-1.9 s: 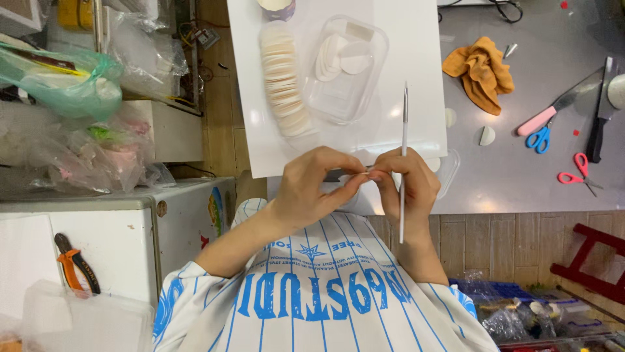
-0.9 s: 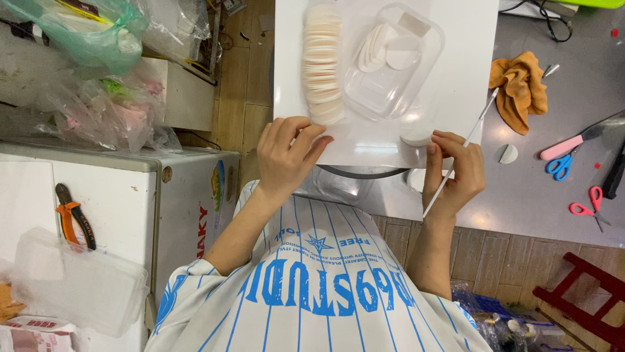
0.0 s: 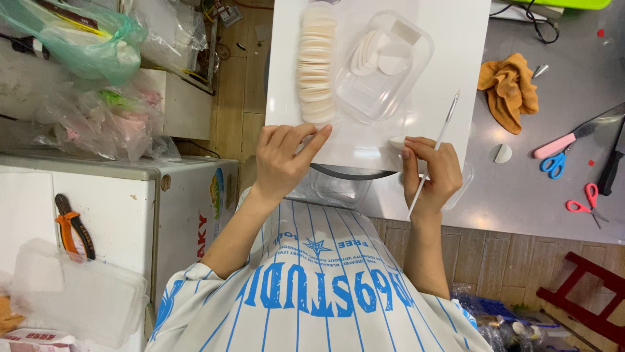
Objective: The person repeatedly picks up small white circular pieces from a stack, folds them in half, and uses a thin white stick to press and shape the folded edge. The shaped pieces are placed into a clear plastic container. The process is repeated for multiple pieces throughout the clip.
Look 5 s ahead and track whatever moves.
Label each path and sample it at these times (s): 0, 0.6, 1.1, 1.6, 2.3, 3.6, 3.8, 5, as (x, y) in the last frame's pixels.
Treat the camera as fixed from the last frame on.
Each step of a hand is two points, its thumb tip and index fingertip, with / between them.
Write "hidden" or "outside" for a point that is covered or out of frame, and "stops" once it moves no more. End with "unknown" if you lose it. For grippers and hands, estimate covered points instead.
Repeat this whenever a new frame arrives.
thin white brush: (434, 154) (401, 177) (432, 157) (436, 153) (434, 152) (448, 155) (460, 154) (424, 158)
folded white paper half-circle: (399, 143) (424, 133) stops
layered white paper circles: hidden (377, 176) (392, 144) (395, 141) (395, 139) (412, 143) (424, 141) (392, 141)
left hand: (313, 138)/(328, 126) (358, 173)/(367, 163) (385, 49)/(387, 50) (382, 49)/(382, 58) (381, 48)/(383, 52) (392, 138)/(399, 121) (384, 126)/(384, 103) (395, 135)/(406, 116)
right hand: (405, 144)/(409, 145) (376, 174)/(383, 161) (405, 144)/(411, 138) (408, 140)/(414, 135) (407, 140)/(412, 134) (414, 148)/(425, 140) (434, 140)/(440, 132) (415, 160)/(407, 133)

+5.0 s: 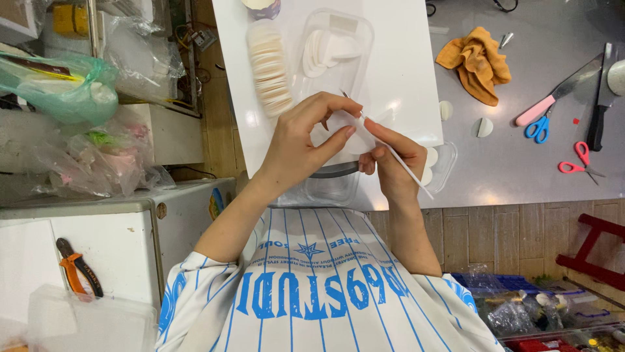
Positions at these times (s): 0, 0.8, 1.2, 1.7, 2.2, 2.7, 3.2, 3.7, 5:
thin white brush: (388, 146) (388, 150) (390, 159) (392, 161) (389, 159) (384, 160) (404, 154) (400, 158) outside
layered white paper circles: (352, 135) (358, 135) (358, 147) (360, 160) (364, 170) (370, 184) (366, 155) (360, 161) (250, 169)
left hand: (350, 129)/(356, 109) (365, 138)/(371, 93) (346, 150)/(361, 125) (347, 179)/(363, 138) (345, 176)/(362, 149) (343, 166)/(360, 158) (352, 176)/(357, 161) (352, 182)/(337, 150) (226, 184)/(245, 165)
right hand: (378, 149)/(369, 124) (365, 146)/(369, 137) (369, 155)/(367, 145) (381, 169)/(372, 154) (392, 177)/(383, 167) (410, 174)/(385, 177) (378, 154)/(383, 142) (373, 159)/(379, 142) outside

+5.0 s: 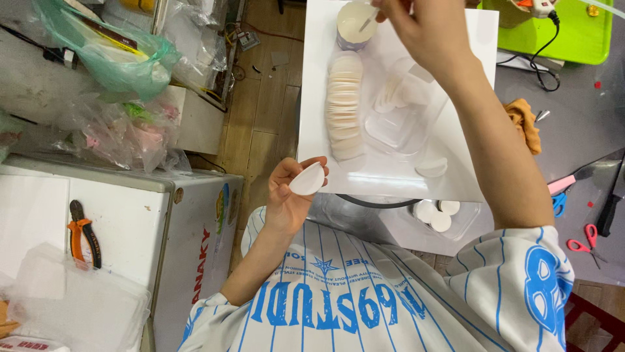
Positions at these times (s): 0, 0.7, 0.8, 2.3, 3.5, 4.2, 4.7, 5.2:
thin white brush: (377, 12) (498, 243) (502, 245) (448, 218) (464, 206) (440, 200) (404, 190) (417, 189)
layered white paper circles: (308, 179) (381, 207) (381, 204) (418, 197) (429, 191) (406, 192) (371, 178) (314, 181)
left hand: (284, 188)/(301, 174) (351, 202)/(378, 195) (352, 201)/(377, 192) (399, 196)/(409, 186) (407, 199)/(418, 187) (410, 197)/(404, 195) (355, 186)/(366, 179) (305, 179)/(301, 173)
right hand: (400, 2)/(390, 3) (465, 250)/(440, 219) (470, 252)/(445, 220) (430, 203)/(433, 211) (434, 198)/(441, 201) (410, 193)/(426, 184) (378, 185)/(377, 171) (356, 9)/(365, 7)

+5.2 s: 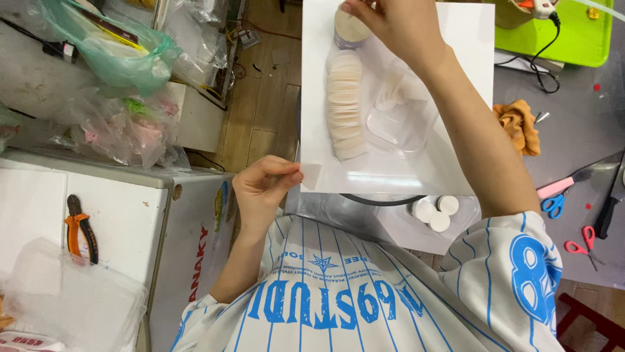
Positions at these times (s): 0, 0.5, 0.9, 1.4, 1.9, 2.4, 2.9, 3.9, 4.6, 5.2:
thin white brush: (409, 182) (424, 180) (432, 204) (434, 224) (437, 202) (479, 225) (454, 222) (445, 220) (483, 205) (485, 206)
layered white paper circles: (309, 176) (318, 168) (338, 181) (344, 179) (391, 221) (444, 228) (418, 222) (409, 217) (447, 187) (450, 182)
left hand: (300, 175)/(296, 168) (310, 163)/(310, 155) (328, 175)/(331, 165) (331, 174)/(330, 165) (377, 211)/(385, 201) (423, 87)/(428, 87) (404, 79)/(413, 84) (400, 84)/(414, 83) (447, 173)/(432, 174) (447, 187)/(434, 185)
right hand: (350, 6)/(359, 3) (407, 170)/(392, 157) (410, 195)/(402, 181) (413, 216)/(402, 201) (408, 220)/(407, 198) (454, 230)/(453, 224) (429, 224)/(428, 219) (420, 219)/(419, 215) (450, 190)/(460, 190) (452, 183)/(460, 185)

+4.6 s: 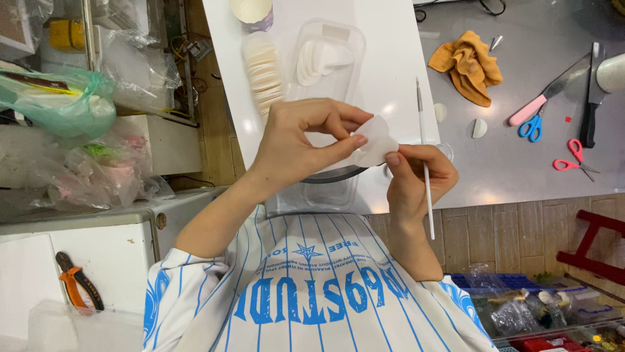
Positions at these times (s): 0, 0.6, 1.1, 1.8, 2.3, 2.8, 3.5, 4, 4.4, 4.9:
thin white brush: (425, 158) (424, 159) (429, 166) (420, 168) (400, 152) (399, 160) (394, 166) (389, 166) (387, 169) (436, 197)
layered white paper circles: (376, 152) (376, 146) (375, 156) (361, 186) (359, 167) (360, 181) (356, 177) (356, 182) (359, 187) (392, 164)
left hand: (359, 140)/(346, 145) (363, 154)/(351, 156) (360, 167)/(361, 149) (359, 196)/(358, 163) (359, 191)/(356, 153) (346, 160)/(354, 158) (354, 208)/(358, 150) (340, 223)/(352, 157) (338, 211)/(358, 165) (358, 214)/(353, 152)
right hand: (390, 152)/(400, 149) (387, 146)/(395, 145) (384, 157)/(396, 156) (361, 205)/(380, 188) (363, 160)/(376, 161) (366, 173)/(382, 171) (362, 194)/(386, 177) (375, 201)/(385, 181) (375, 204)/(385, 184) (393, 179)/(420, 177)

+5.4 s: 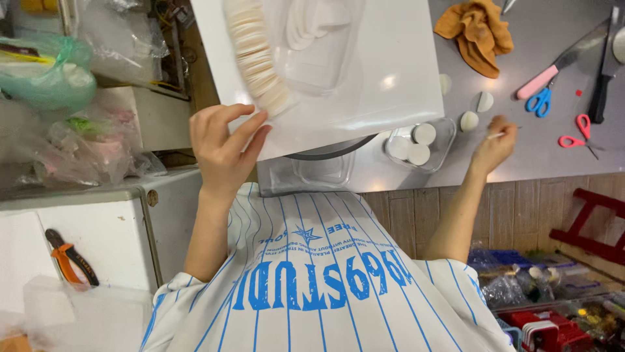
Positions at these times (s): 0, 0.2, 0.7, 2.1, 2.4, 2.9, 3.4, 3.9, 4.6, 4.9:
thin white brush: (500, 134) (542, 119) (368, 130) (359, 140) (355, 141) (346, 131) (330, 136) (399, 135) (412, 134) (413, 122)
white paper circle: hidden hidden hidden hidden hidden (287, 134) (293, 142) (354, 142) (367, 135) (367, 122)
left hand: (268, 127)/(262, 115) (278, 130)/(271, 125) (276, 129)/(263, 120) (276, 124)/(266, 123) (277, 123)/(260, 113) (282, 126)/(271, 127) (285, 134)/(276, 131) (317, 202)/(314, 197) (320, 196)/(328, 189) (309, 186)/(312, 186)
right hand: (501, 111)/(494, 121) (541, 132)/(554, 97) (366, 163)/(347, 121) (357, 167)/(337, 132) (355, 171)/(335, 133) (313, 138)/(320, 127) (295, 151)/(301, 131) (364, 139)/(370, 138) (379, 132)/(386, 130) (379, 121)/(385, 119)

